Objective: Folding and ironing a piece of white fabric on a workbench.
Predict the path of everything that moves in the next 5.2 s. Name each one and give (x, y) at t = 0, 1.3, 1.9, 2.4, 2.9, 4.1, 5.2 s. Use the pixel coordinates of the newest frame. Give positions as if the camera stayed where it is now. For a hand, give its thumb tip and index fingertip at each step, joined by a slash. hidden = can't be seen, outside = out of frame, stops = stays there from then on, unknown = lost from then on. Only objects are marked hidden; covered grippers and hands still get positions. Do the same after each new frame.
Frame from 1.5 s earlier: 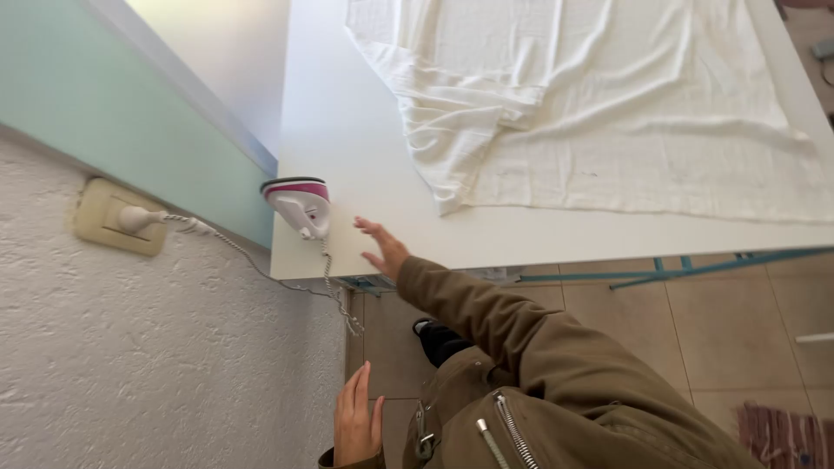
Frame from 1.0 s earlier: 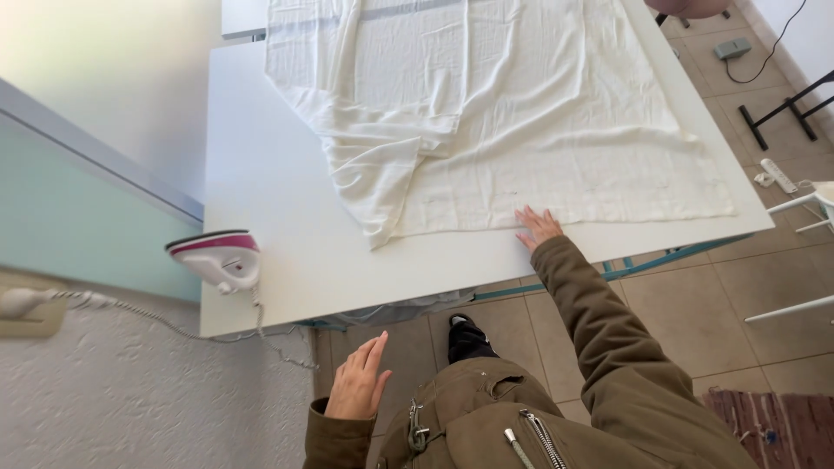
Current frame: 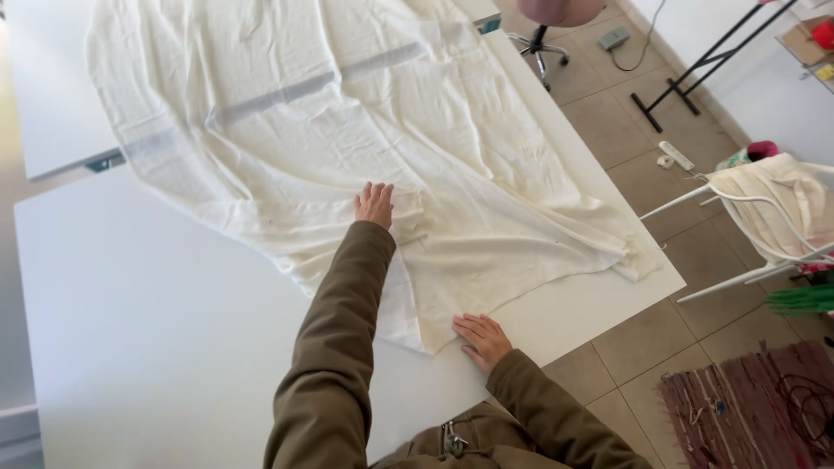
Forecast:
white fabric: (358, 150) (272, 110) (298, 315) (334, 350) (343, 354) (312, 355) (300, 359)
left hand: (390, 205)/(391, 184) outside outside outside outside outside/(192, 460) outside
right hand: (464, 350)/(452, 325) (619, 6)/(612, 20) (567, 283)/(560, 277) (541, 333)/(539, 325) (553, 321)/(542, 315) (391, 410)/(365, 384) (355, 371)/(349, 358)

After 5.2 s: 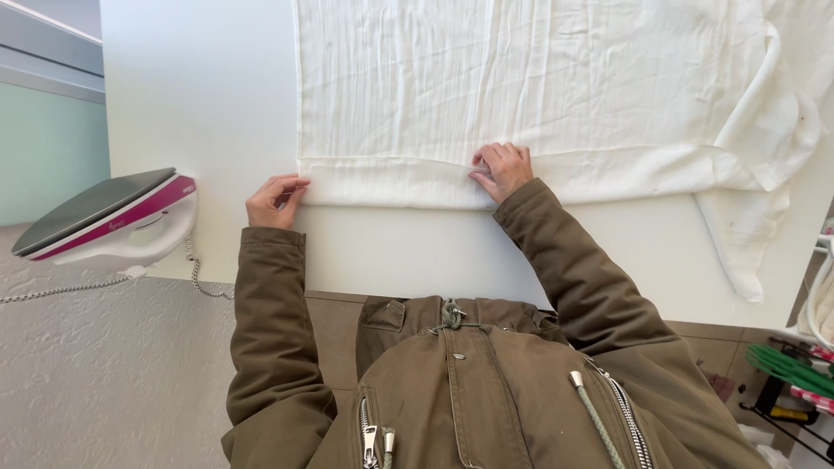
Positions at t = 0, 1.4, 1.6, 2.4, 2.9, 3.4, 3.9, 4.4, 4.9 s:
white fabric: (534, 98) (534, 102) (538, 105) (520, 105) stops
left hand: (302, 187)/(304, 178) (304, 184)/(303, 164) (355, 183)/(336, 148) (328, 173)/(307, 137) (337, 179)/(314, 142) (337, 179)/(314, 142) (339, 181)/(311, 146) (443, 225)/(436, 182) (464, 235)/(457, 190)
right hand: (472, 175)/(477, 159) (481, 176)/(490, 168) (479, 178)/(486, 161) (489, 206)/(487, 176) (473, 184)/(481, 163) (461, 199)/(464, 188) (460, 196)/(465, 187) (457, 197)/(462, 186) (463, 183)/(468, 169)

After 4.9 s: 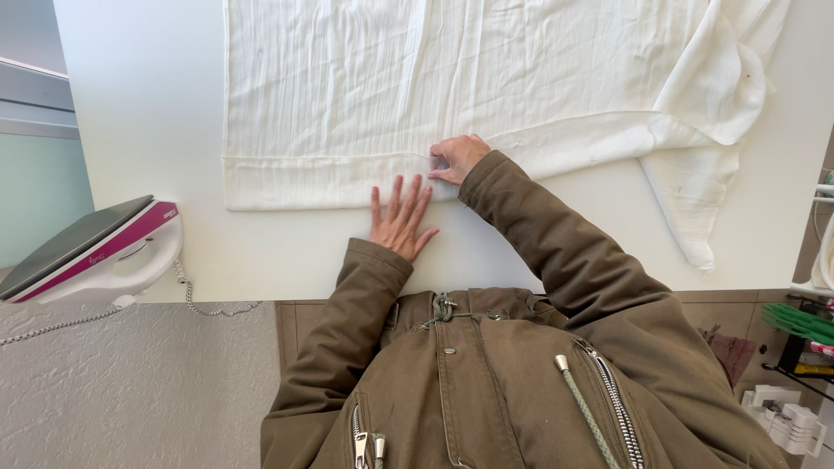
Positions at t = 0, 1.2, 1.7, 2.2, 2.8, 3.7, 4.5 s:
white fabric: (476, 91) (462, 50) (502, 23) (513, 48) (517, 74) (477, 93) (481, 101)
left hand: (437, 228)/(424, 183) (431, 215)/(422, 174) (395, 206)/(388, 168) (378, 216)/(368, 179) (270, 128)/(245, 102) (375, 200)/(345, 166) (366, 205)/(336, 175)
right hand: (430, 175)/(434, 161) (810, 212)/(812, 214) unknown

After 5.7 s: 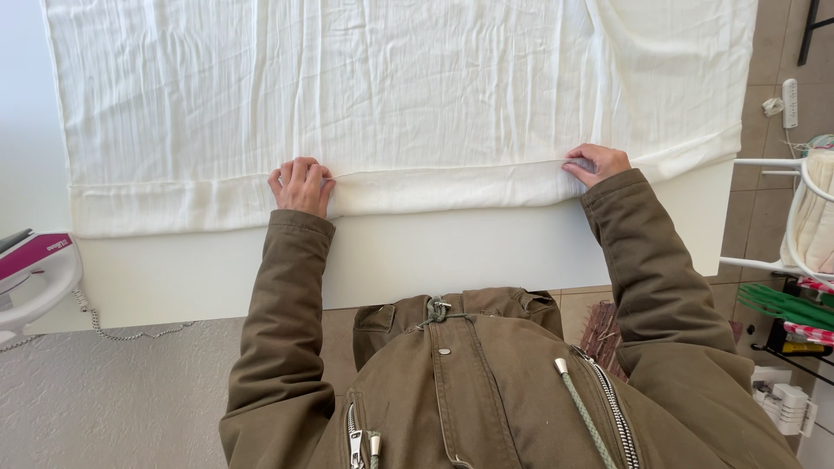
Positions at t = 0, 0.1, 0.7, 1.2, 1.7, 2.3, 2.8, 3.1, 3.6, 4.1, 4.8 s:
left hand: (330, 183)/(327, 178) (328, 184)/(325, 175) (421, 235)/(412, 192) (452, 245)/(447, 200) (257, 201)/(223, 173) (215, 208)/(178, 184) (140, 193)/(105, 173) (155, 199)/(115, 180) (416, 243)/(409, 202) (417, 242)/(406, 200) (463, 249)/(459, 202)
right hand: (564, 166)/(568, 155) (563, 165)/(568, 154) (561, 165)/(568, 156) (558, 160)/(563, 152) (458, 231)/(450, 189) (474, 230)/(466, 190) (481, 233)/(472, 194) (477, 232)/(469, 192) (483, 178)/(485, 157) (481, 170)/(487, 165) (476, 171)/(482, 161)

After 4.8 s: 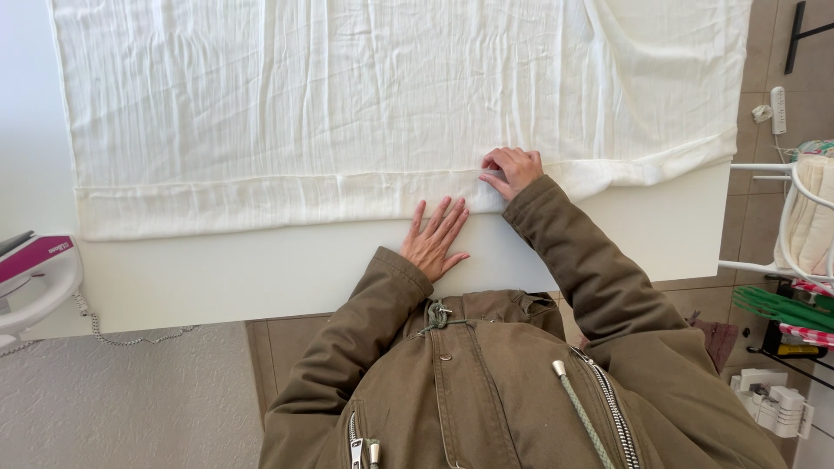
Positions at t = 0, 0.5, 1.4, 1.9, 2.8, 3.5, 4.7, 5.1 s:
white fabric: (401, 111) (412, 106) (415, 105) (401, 86) stops
white and magenta iron: (34, 279) (34, 279) (34, 279) (34, 279) (34, 279) (81, 278) (571, 242) (550, 220)
left hand: (469, 255)/(466, 208) (411, 224)/(399, 186) (402, 225)/(393, 188) (400, 227)/(391, 190) (276, 291)/(231, 278) (106, 324)/(70, 317) (504, 242)/(517, 204) (496, 230)/(505, 192)
right hand: (482, 177)/(489, 168) (429, 237)/(427, 191) (385, 183)/(384, 175) (467, 185)/(472, 177) (573, 222)/(568, 224) (310, 315)/(295, 309) (583, 255)/(584, 238) (561, 232)/(563, 213)

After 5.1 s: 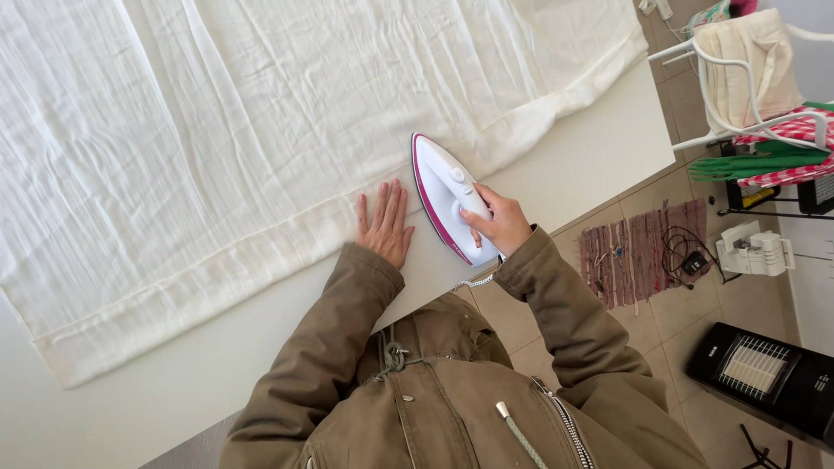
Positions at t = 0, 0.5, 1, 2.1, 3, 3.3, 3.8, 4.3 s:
white and magenta iron: (452, 201) (469, 197) (408, 210) (468, 181) (401, 214) (430, 200) (473, 182) (364, 237)
left hand: (412, 227)/(402, 189) (413, 229)/(403, 191) (376, 236)/(355, 201) (373, 239)/(349, 206) (331, 249)/(304, 220) (330, 249)/(302, 221) (329, 251)/(302, 222) (337, 249)/(316, 217)
right hand: (462, 213)/(460, 190) (477, 211)/(478, 190) (418, 226)/(419, 197) (475, 191)/(478, 171) (413, 229)/(414, 206) (442, 211)/(446, 192) (476, 190)/(478, 180) (372, 251)/(370, 225)

